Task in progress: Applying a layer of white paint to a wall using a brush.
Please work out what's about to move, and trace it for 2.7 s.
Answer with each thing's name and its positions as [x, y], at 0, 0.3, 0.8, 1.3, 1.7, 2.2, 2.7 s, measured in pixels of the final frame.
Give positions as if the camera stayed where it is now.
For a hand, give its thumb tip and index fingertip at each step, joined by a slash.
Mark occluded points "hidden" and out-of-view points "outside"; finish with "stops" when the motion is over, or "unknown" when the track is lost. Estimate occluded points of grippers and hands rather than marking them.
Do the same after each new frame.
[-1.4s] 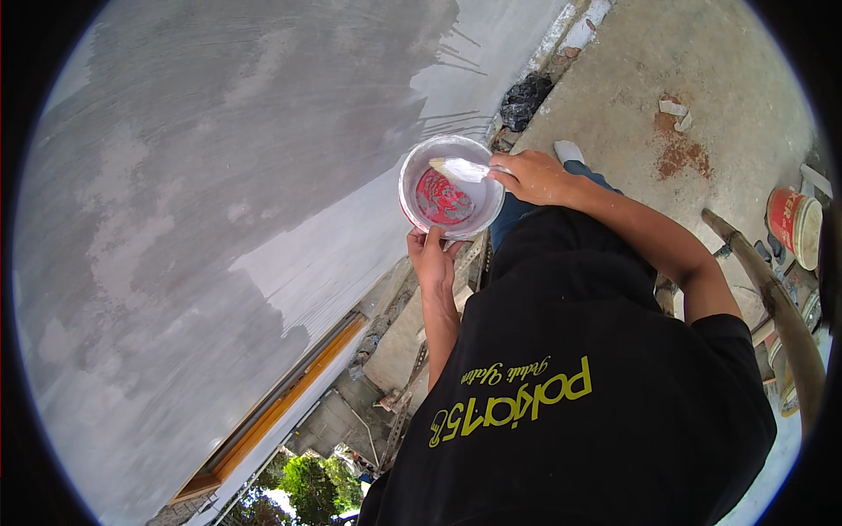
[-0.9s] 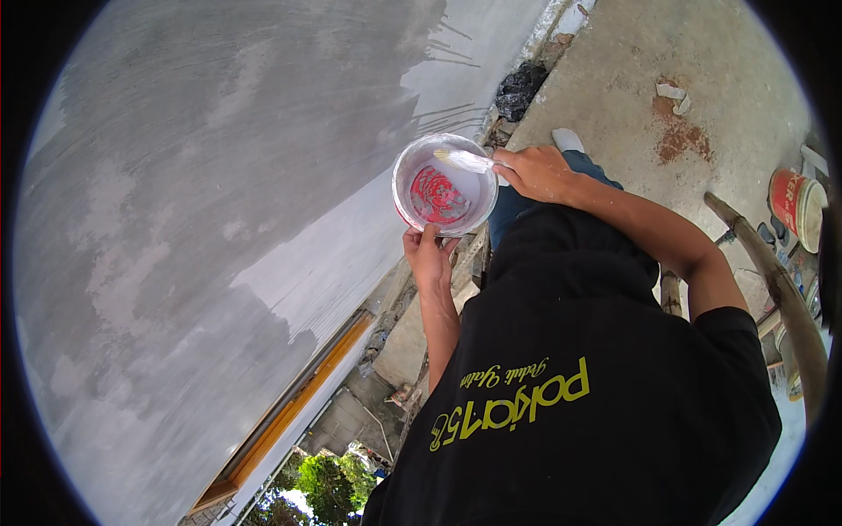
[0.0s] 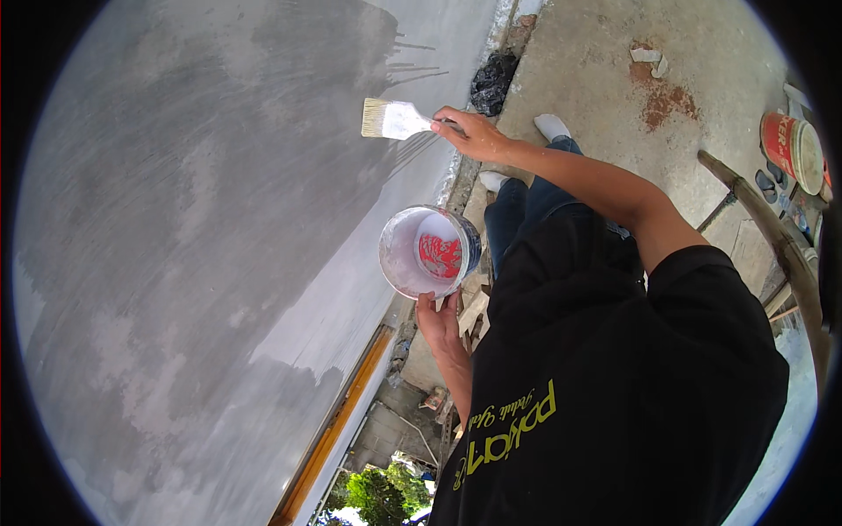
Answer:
small paint bucket with red bottom: [429, 252] [432, 271] [428, 268] [427, 262] [429, 260] [424, 247] [430, 242]
white paint brush: [404, 121] [437, 93] [421, 88] [447, 59] [425, 47] [449, 29] [389, 10]
left hand: [431, 291]/[426, 282] [434, 308]/[428, 298] [429, 307]/[422, 297] [426, 302]/[419, 293] [427, 299]/[422, 290] [423, 288]/[417, 279] [426, 281]/[423, 270]
right hand: [434, 126]/[437, 122] [458, 98]/[463, 93] [452, 96]/[458, 98] [469, 68]/[475, 67] [461, 57]/[464, 64] [476, 33]/[480, 35] [440, 10]/[444, 11]

